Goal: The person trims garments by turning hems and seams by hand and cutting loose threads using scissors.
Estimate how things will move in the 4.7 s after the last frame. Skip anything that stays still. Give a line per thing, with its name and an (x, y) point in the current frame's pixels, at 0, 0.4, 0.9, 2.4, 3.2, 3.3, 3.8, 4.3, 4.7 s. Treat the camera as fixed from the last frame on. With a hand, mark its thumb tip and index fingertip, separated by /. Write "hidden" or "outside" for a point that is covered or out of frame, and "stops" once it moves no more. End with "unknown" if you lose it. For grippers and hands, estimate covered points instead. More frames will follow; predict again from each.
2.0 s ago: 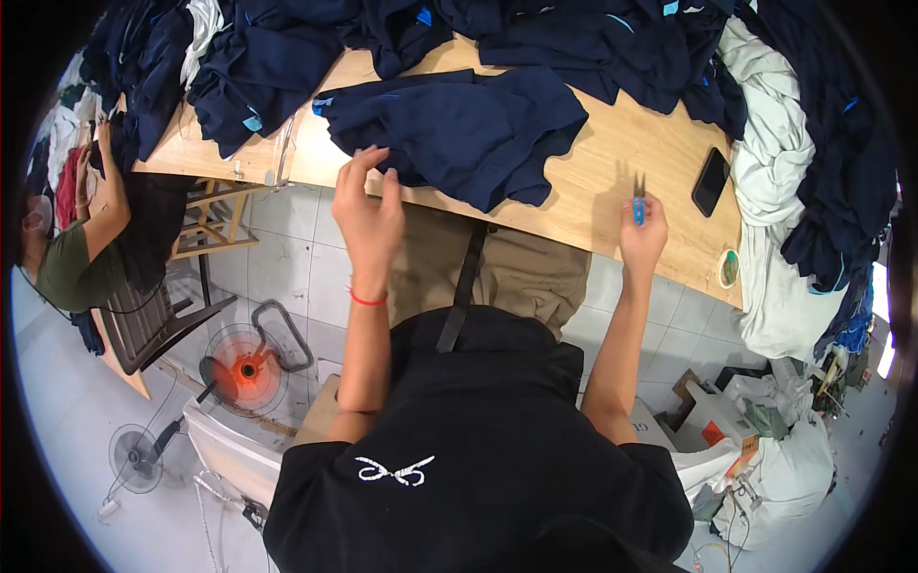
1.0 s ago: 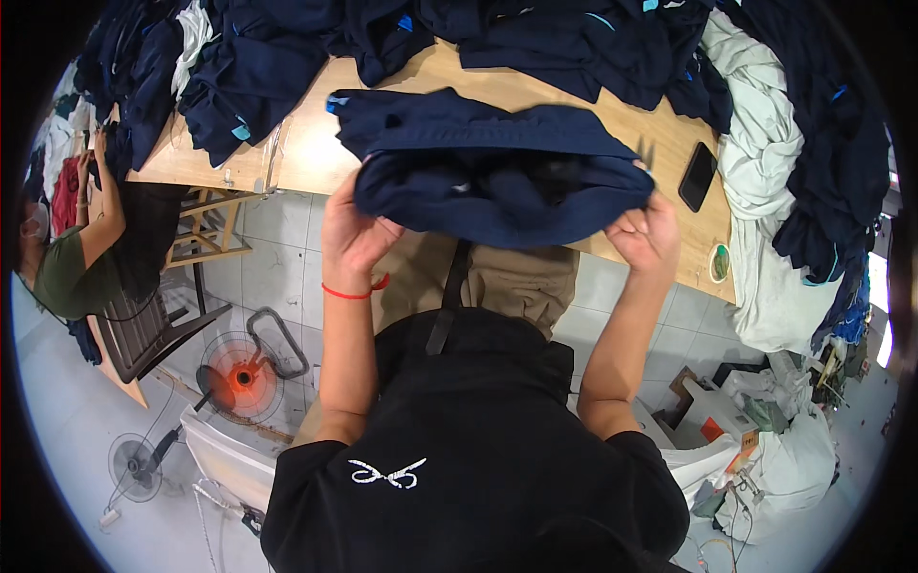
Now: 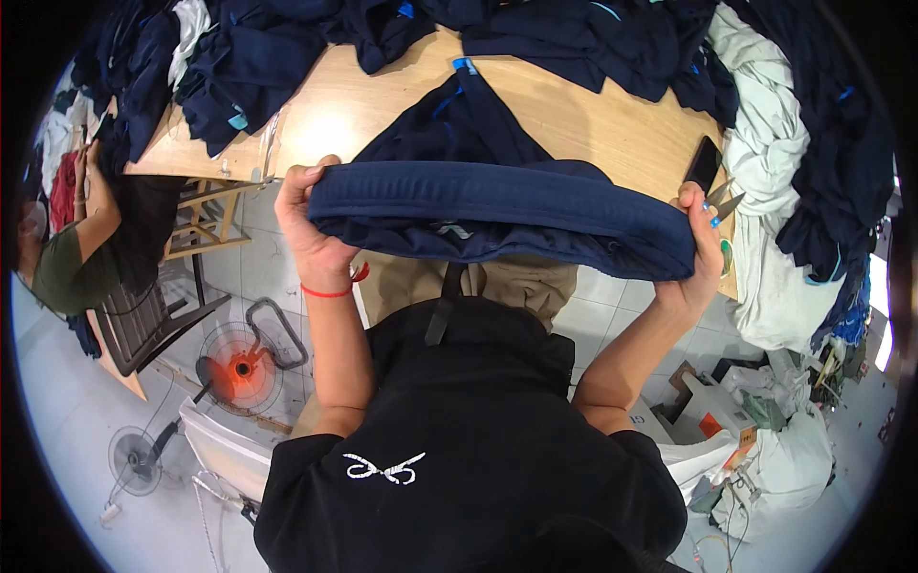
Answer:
navy blue pants: (488, 193) (476, 168) (490, 159) (512, 173) (498, 181) (496, 180) (487, 171) stops
blue-handled thread snips: (716, 211) (697, 179) (690, 205) (649, 207) (621, 229) (603, 232) (547, 241) stops
left hand: (313, 165)/(317, 185) (298, 160)/(342, 145) (285, 167)/(341, 134) (510, 226)/(522, 195) (495, 245)/(502, 221) (496, 242)/(501, 220) (493, 236)/(491, 225) (484, 240)/(485, 225) (483, 246)/(483, 231)
right hand: (702, 197)/(688, 201) (700, 185)/(691, 187) (694, 188)/(690, 188) (618, 180)/(610, 157) (590, 201)/(586, 205) (579, 208)/(582, 206) (514, 249)/(551, 234) stops

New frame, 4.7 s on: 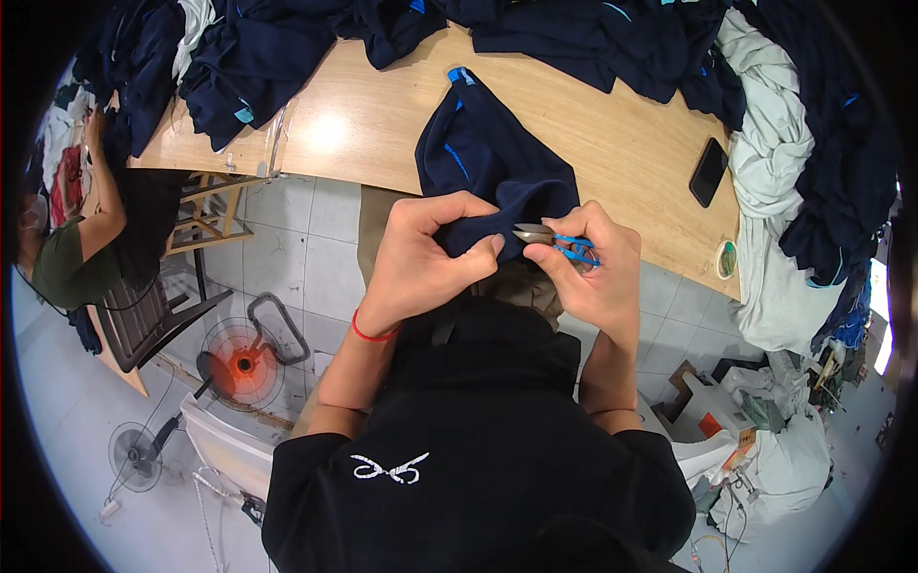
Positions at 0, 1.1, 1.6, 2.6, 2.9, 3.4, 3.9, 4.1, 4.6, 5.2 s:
navy blue pants: (498, 172) (505, 174) (512, 171) (515, 159) (511, 156) (508, 157) (509, 153) (506, 152) (515, 166) (532, 164)
blue-handled thread snips: (556, 241) (594, 209) (625, 207) (625, 207) (616, 206) (613, 208) (614, 207) (608, 208) (624, 202) (685, 194)
left hand: (495, 245)/(495, 230) (485, 147)/(495, 141) (481, 178)/(480, 155) (540, 221)/(546, 191) (539, 207)/(536, 200) (539, 217)/(536, 190) (532, 218)/(529, 207) (545, 218)/(539, 206) (486, 189)/(488, 192) (476, 176)/(457, 165)
right hand: (525, 248)/(555, 235) (558, 205)/(564, 182) (611, 198)/(595, 200) (617, 193)/(599, 196) (608, 195)/(588, 201) (604, 194)/(581, 196) (602, 195)/(585, 191) (592, 196)/(578, 189) (610, 190)/(601, 193) (677, 196)/(669, 171)

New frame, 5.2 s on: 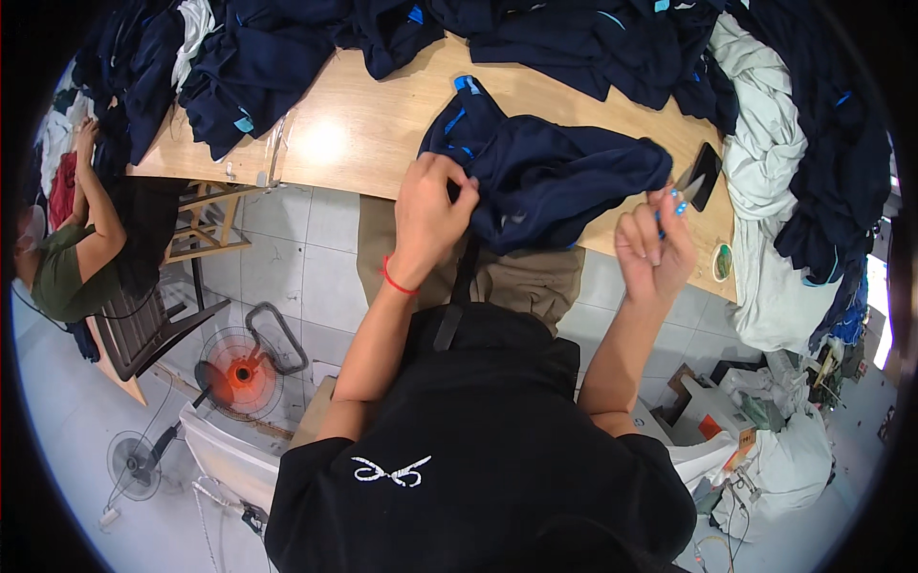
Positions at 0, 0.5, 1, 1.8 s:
navy blue pants: (531, 175) (561, 174) (541, 186) (522, 193)
blue-handled thread snips: (680, 202) (693, 216) (694, 217) (673, 221)
left hand: (475, 186)/(457, 176) (543, 186)/(539, 153) (455, 169)/(421, 210) (470, 217)/(483, 168)
right hand: (672, 204)/(664, 180) (697, 212)/(690, 190) (705, 226)/(694, 197) (638, 198)/(668, 181)

